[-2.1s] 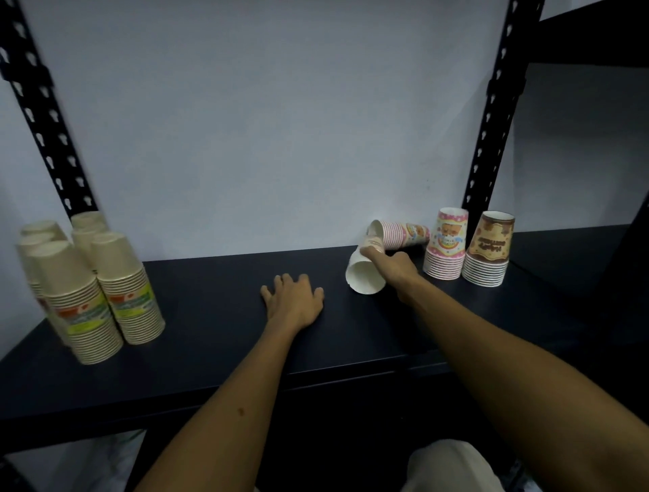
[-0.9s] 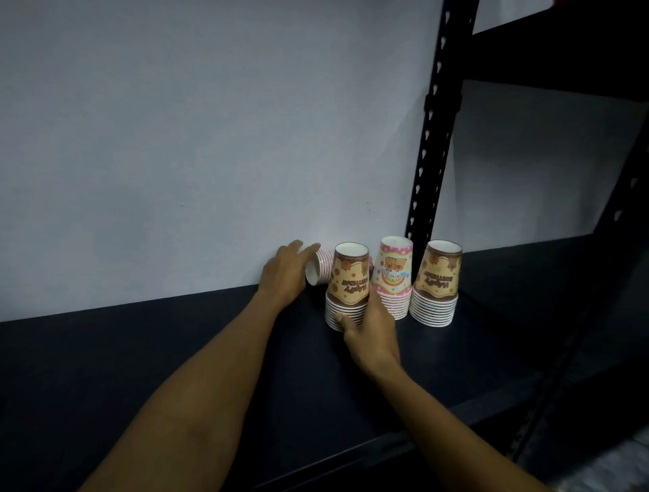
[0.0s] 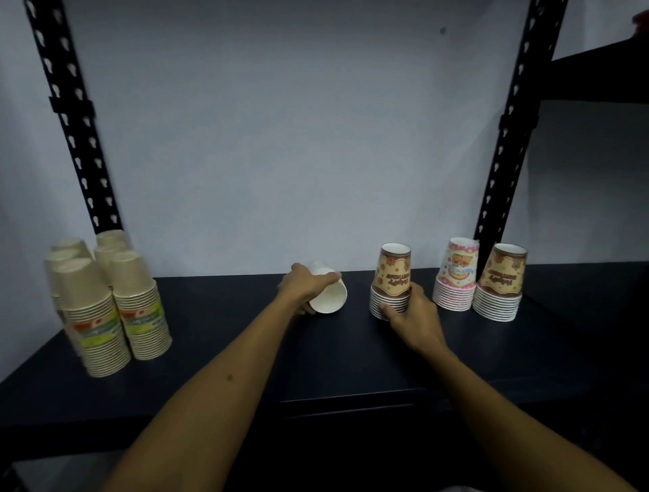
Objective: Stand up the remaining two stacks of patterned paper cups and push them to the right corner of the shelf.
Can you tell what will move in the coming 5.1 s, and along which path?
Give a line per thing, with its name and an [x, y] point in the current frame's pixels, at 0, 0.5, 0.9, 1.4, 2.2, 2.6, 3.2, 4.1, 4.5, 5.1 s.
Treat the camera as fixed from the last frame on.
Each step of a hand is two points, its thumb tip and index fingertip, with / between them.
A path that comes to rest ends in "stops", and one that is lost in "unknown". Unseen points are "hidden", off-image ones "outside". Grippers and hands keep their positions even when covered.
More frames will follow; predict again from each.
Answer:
brown birthday-print cup stack: [391, 281] [392, 282] [392, 282] [391, 282] [391, 282] [413, 287] [509, 301] [506, 302] stops
pink bear-print cup stack: [327, 290] [352, 279] [353, 279] [351, 280] [351, 279] [373, 284] [465, 293] stops
left hand: [340, 268]/[310, 276] [354, 316]/[336, 285] [352, 306]/[336, 293] [345, 304]/[335, 286] [349, 308]/[334, 289] [367, 314]/[355, 296] [455, 323]/[439, 304] [457, 323]/[436, 308] [441, 342]/[422, 325] [193, 391]/[190, 382]
right hand: [383, 306]/[400, 286] [384, 306]/[404, 284] [384, 307]/[403, 283] [389, 312]/[406, 286] [389, 311]/[407, 289] [411, 317]/[429, 296] [510, 336]/[535, 317] [508, 334]/[531, 321] [501, 362]/[523, 344] [246, 372]/[263, 368]

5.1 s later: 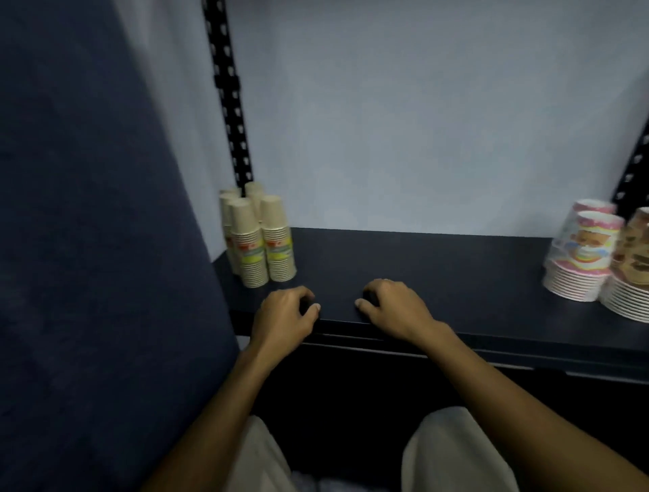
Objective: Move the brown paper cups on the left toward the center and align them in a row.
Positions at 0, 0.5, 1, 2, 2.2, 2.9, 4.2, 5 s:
tan paper cup stack with label: [248, 243] [246, 243] [250, 243] [363, 226] [362, 225] [361, 225] [364, 223] [360, 207]
tan paper cup stack with label: [278, 239] [275, 239] [279, 239] [389, 227] [388, 226] [388, 226] [389, 224] [386, 208]
left hand: [317, 304]/[314, 300] [253, 276]/[237, 266] [259, 271]/[248, 260] [364, 254]/[354, 241] [361, 253]/[354, 244] [359, 255]/[350, 242] [360, 255]/[354, 244] [255, 260]/[253, 255]
right hand: [356, 299]/[368, 300] [274, 273]/[288, 247] [280, 273]/[286, 252] [385, 259]/[394, 242] [384, 258]/[393, 245] [386, 260]/[394, 246] [388, 261]/[393, 245] [296, 269]/[310, 255]

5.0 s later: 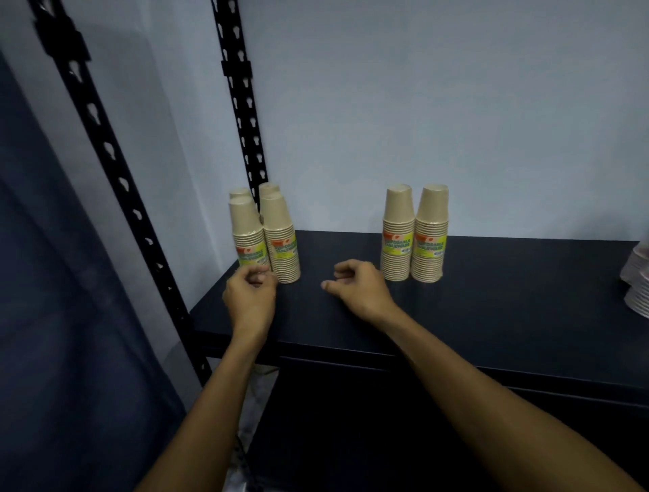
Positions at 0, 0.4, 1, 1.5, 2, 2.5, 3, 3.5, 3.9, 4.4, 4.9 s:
tan paper cup stack with label: [249, 239] [248, 242] [339, 263] [401, 253] [401, 252] [401, 250] [403, 249] [406, 248] [407, 248] [398, 232] [398, 232]
tan paper cup stack with label: [281, 238] [278, 237] [376, 260] [447, 255] [442, 251] [440, 250] [443, 250] [444, 249] [443, 249] [436, 233] [436, 233]
left hand: [271, 275]/[269, 268] [271, 275]/[243, 253] [356, 303]/[332, 282] [418, 292]/[388, 270] [416, 302]/[388, 269] [406, 296]/[382, 271] [399, 290]/[382, 273] [400, 288]/[390, 276] [401, 289]/[388, 286] [370, 287]/[361, 282] [254, 276]/[248, 276]
right hand: [319, 285]/[335, 267] [286, 279]/[292, 253] [368, 302]/[376, 270] [424, 297]/[444, 272] [420, 293]/[440, 276] [426, 294]/[438, 276] [429, 292]/[442, 275] [432, 291]/[443, 273] [432, 293]/[443, 273] [430, 314]/[434, 301] [311, 294]/[317, 285]

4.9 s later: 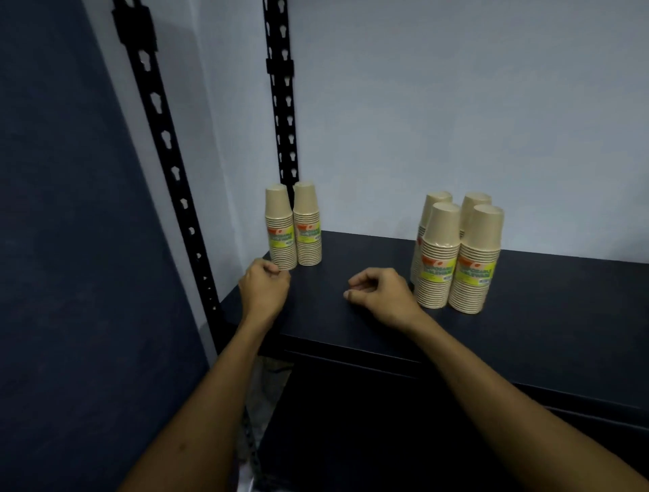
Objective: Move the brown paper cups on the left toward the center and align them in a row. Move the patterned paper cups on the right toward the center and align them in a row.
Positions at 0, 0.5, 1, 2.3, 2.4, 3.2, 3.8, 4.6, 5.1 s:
tan paper cup stack with label: [281, 227] [281, 226] [298, 246] [438, 276] stops
tan paper cup stack with label: [307, 224] [307, 224] [329, 246] [483, 281] stops
left hand: [286, 273]/[279, 273] [293, 258]/[262, 236] [305, 283]/[290, 261] [438, 330]/[425, 298] [439, 327]/[429, 301] [444, 325]/[423, 304] [437, 328]/[403, 305] outside outside
right hand: [343, 296]/[349, 287] [309, 250]/[321, 225] [327, 278]/[335, 255] [474, 335]/[484, 303] [474, 334]/[484, 304] [477, 330]/[484, 299] [502, 345]/[518, 315] outside outside

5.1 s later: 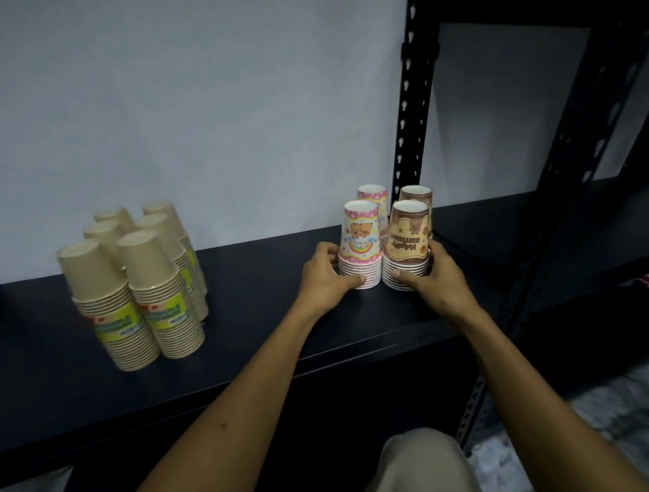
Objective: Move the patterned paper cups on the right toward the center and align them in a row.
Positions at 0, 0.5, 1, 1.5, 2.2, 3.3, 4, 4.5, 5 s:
brown birthday-print cup stack: [407, 244] [296, 241] [288, 240] [285, 242] [282, 243] [278, 237] stops
pink bear-print cup stack: [360, 244] [244, 248] [241, 248] [237, 248] [236, 248] [232, 243] stops
pink bear-print cup stack: [375, 211] [375, 211] [375, 211] [375, 211] [375, 211] [375, 211] [375, 211] [365, 229] [299, 270]
brown birthday-print cup stack: [418, 208] [418, 208] [418, 208] [418, 208] [418, 208] [418, 208] [418, 208] [408, 228] [348, 262]
left hand: [364, 280]/[340, 252] [256, 280]/[230, 269] [248, 282]/[226, 268] [244, 284]/[224, 269] [251, 275]/[224, 270] [258, 279]/[246, 260] [368, 252]/[343, 227] [376, 252]/[355, 231] [313, 300]/[280, 276]
right hand: [392, 272]/[410, 240] [299, 271]/[302, 238] [287, 270]/[298, 238] [283, 272]/[298, 238] [284, 273]/[297, 239] [315, 270]/[332, 246] [407, 242]/[437, 221] [398, 252]/[418, 224] [347, 297]/[351, 257]

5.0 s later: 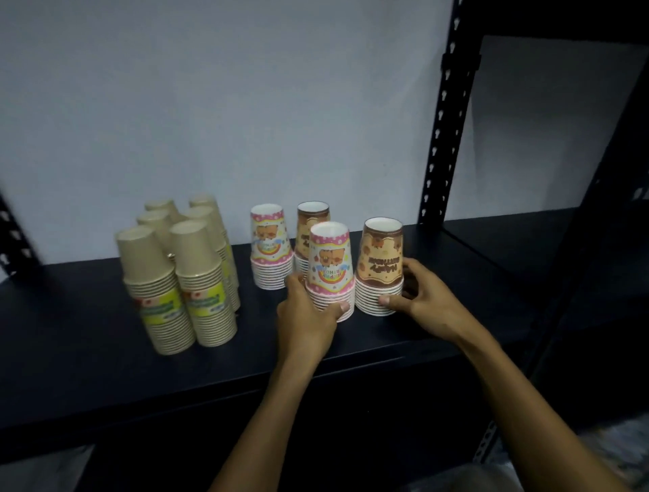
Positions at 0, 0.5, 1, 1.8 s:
pink bear-print cup stack: [331, 271] [282, 271] [274, 271] [271, 271]
brown birthday-print cup stack: [380, 266] [332, 265] [326, 268] [323, 268]
left hand: [344, 301]/[312, 275] [299, 300]/[262, 281] [290, 307]/[253, 280] [287, 309]/[231, 269]
right hand: [378, 301]/[383, 262] [331, 296]/[338, 257] [328, 300]/[333, 259] [329, 296]/[336, 263]

